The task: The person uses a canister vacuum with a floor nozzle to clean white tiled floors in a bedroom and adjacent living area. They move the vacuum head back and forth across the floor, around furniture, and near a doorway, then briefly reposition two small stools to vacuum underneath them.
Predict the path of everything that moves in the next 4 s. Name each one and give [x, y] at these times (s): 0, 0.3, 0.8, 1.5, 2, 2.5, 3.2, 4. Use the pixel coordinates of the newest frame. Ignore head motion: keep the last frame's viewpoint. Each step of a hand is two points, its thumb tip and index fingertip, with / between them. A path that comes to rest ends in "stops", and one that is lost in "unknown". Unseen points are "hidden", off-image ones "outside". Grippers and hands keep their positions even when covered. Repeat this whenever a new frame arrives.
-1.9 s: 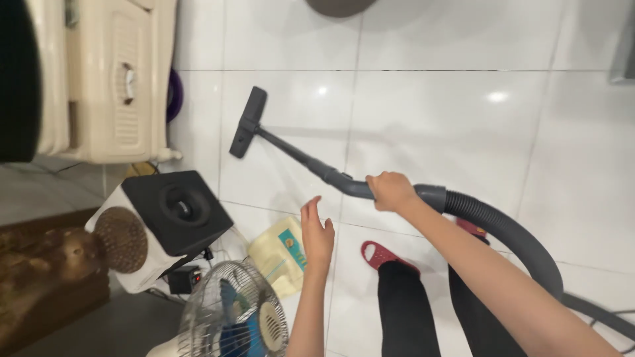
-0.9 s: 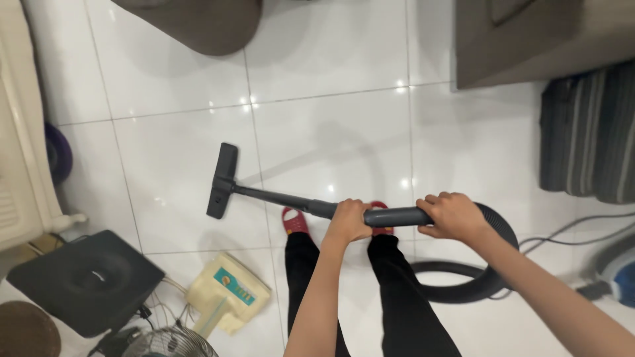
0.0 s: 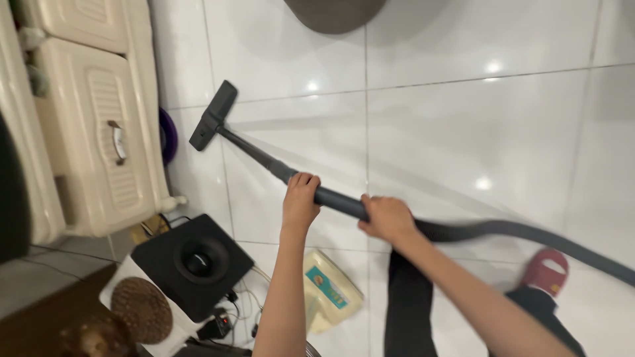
dark grey vacuum wand with floor nozzle and hose: [319, 195] [367, 216] [551, 277] [458, 258] [303, 238] [330, 252] [454, 284] [340, 285]
left hand: [317, 206]/[317, 188] [390, 237]/[393, 216] [631, 320]/[634, 287] [514, 281]/[512, 256] [332, 253]/[331, 238] [363, 269]/[362, 250] [502, 304]/[504, 287] [375, 295]/[371, 282]
right hand: [361, 226]/[366, 203] [451, 260]/[453, 237] outside [616, 285]/[612, 260] [380, 254]/[372, 230] [417, 274]/[408, 250] [593, 300]/[582, 275] [425, 280]/[409, 258]

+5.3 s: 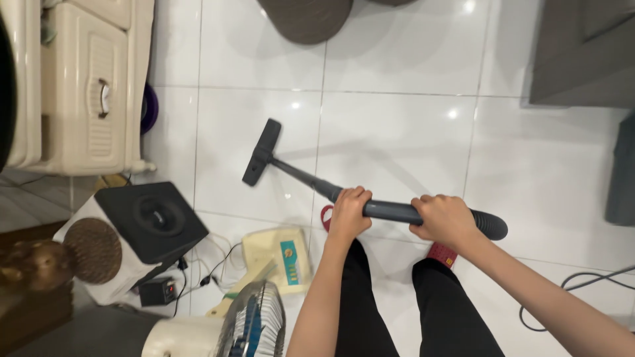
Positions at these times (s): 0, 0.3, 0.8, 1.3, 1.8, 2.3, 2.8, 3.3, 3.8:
dark grey vacuum wand with floor nozzle and hose: [335, 194] [287, 182] [252, 151] [230, 120] [206, 109] [270, 129] [293, 156] [210, 154] [215, 159]
left hand: [363, 216]/[368, 201] [303, 202]/[309, 189] [270, 171]/[277, 157] [250, 137]/[254, 126] [237, 128]/[236, 115] [257, 141]/[255, 126] [288, 163]/[294, 155] [206, 167]/[215, 155] [207, 167]/[215, 157]
right hand: [413, 228]/[418, 208] [347, 213]/[352, 197] [313, 181]/[317, 164] [287, 143]/[294, 129] [270, 129]/[273, 114] [330, 151]/[338, 143] [370, 165]/[375, 160] [258, 165]/[260, 153] [262, 176]/[265, 162]

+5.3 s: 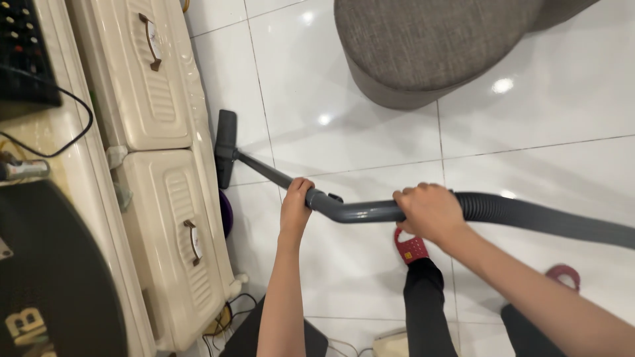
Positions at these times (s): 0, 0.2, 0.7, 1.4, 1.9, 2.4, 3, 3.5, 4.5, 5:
dark grey vacuum wand with floor nozzle and hose: [319, 201] [319, 201] [354, 217] [543, 292] [435, 252] [330, 215] [433, 262] [590, 321] [398, 288] outside
left hand: [306, 203]/[312, 190] [304, 205]/[311, 190] [338, 220]/[345, 201] [512, 294]/[523, 273] [416, 255]/[423, 237] [315, 221]/[320, 201] [406, 260]/[413, 244] [548, 317]/[557, 294] [380, 294]/[384, 268] [594, 330]/[609, 305]
right hand: [403, 224]/[403, 204] [399, 221]/[401, 203] [435, 242]/[431, 221] outside [550, 287]/[547, 268] [403, 235]/[403, 219] [535, 302]/[528, 276] outside [488, 314]/[481, 291] outside

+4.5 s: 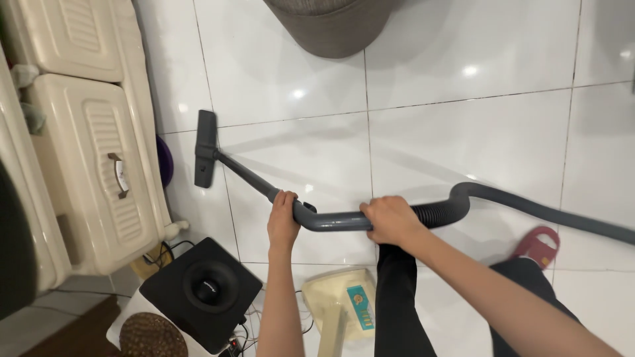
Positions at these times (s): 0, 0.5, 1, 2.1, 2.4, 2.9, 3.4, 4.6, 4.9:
dark grey vacuum wand with floor nozzle and hose: [303, 215] [488, 246] [624, 239] [248, 143] [290, 158] [429, 163] [554, 215] [528, 158] [518, 169]
left hand: [292, 224]/[297, 201] [460, 250]/[471, 226] [589, 241]/[609, 225] [244, 154]/[242, 124] [285, 167]/[292, 147] [450, 192]/[465, 175] [600, 253]/[625, 243] [540, 209]/[571, 187] [516, 211]/[537, 205]
right hand: [372, 233]/[371, 215] [615, 278]/[602, 251] outside [302, 156]/[304, 148] [342, 172]/[343, 152] [539, 194]/[536, 173] outside [612, 256]/[621, 247] [596, 267]/[606, 261]

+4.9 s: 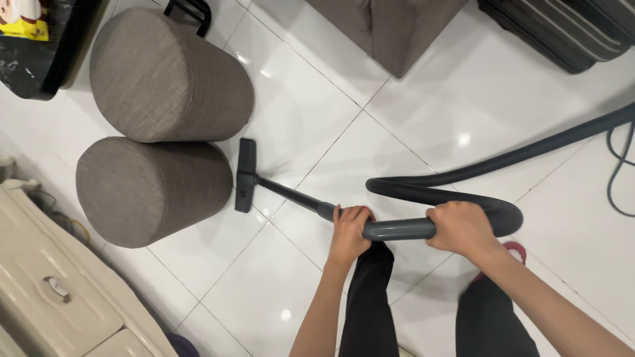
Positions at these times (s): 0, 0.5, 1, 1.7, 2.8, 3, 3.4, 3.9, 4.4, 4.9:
dark grey vacuum wand with floor nozzle and hose: [332, 213] [466, 245] [507, 233] [400, 165] [337, 96] [319, 102] [319, 95] [394, 165] [436, 185] [356, 113]
left hand: [365, 234]/[372, 220] [520, 276]/[527, 258] [534, 271]/[561, 265] [415, 213]/[426, 182] [340, 163]/[336, 143] [317, 156]/[311, 138] [306, 175]/[300, 161] [406, 175]/[389, 189] [457, 183]/[456, 191] [374, 109]/[375, 122]
right hand: [431, 240]/[438, 228] [622, 288]/[626, 279] outside [445, 256]/[463, 253] [376, 147]/[388, 140] [355, 151]/[366, 141] [351, 151]/[366, 141] [442, 240]/[460, 232] [515, 257]/[529, 242] [408, 163]/[420, 151]

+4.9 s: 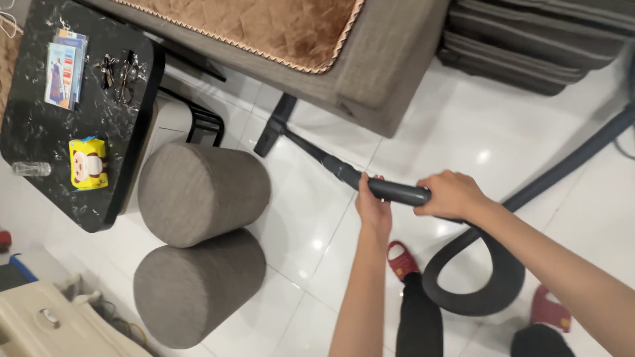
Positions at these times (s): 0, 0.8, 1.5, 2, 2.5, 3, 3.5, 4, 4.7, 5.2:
dark grey vacuum wand with floor nozzle and hose: [351, 177] [314, 199] [477, 248] [612, 300] outside outside outside outside outside outside
left hand: [367, 170]/[372, 178] [317, 218]/[316, 218] [459, 246]/[447, 233] [573, 279]/[567, 262] outside/[617, 330] outside/[465, 332] outside outside outside outside
right hand: [410, 213]/[419, 197] [357, 252]/[365, 237] [593, 310]/[589, 289] outside outside outside outside outside outside [182, 299]/[184, 286]

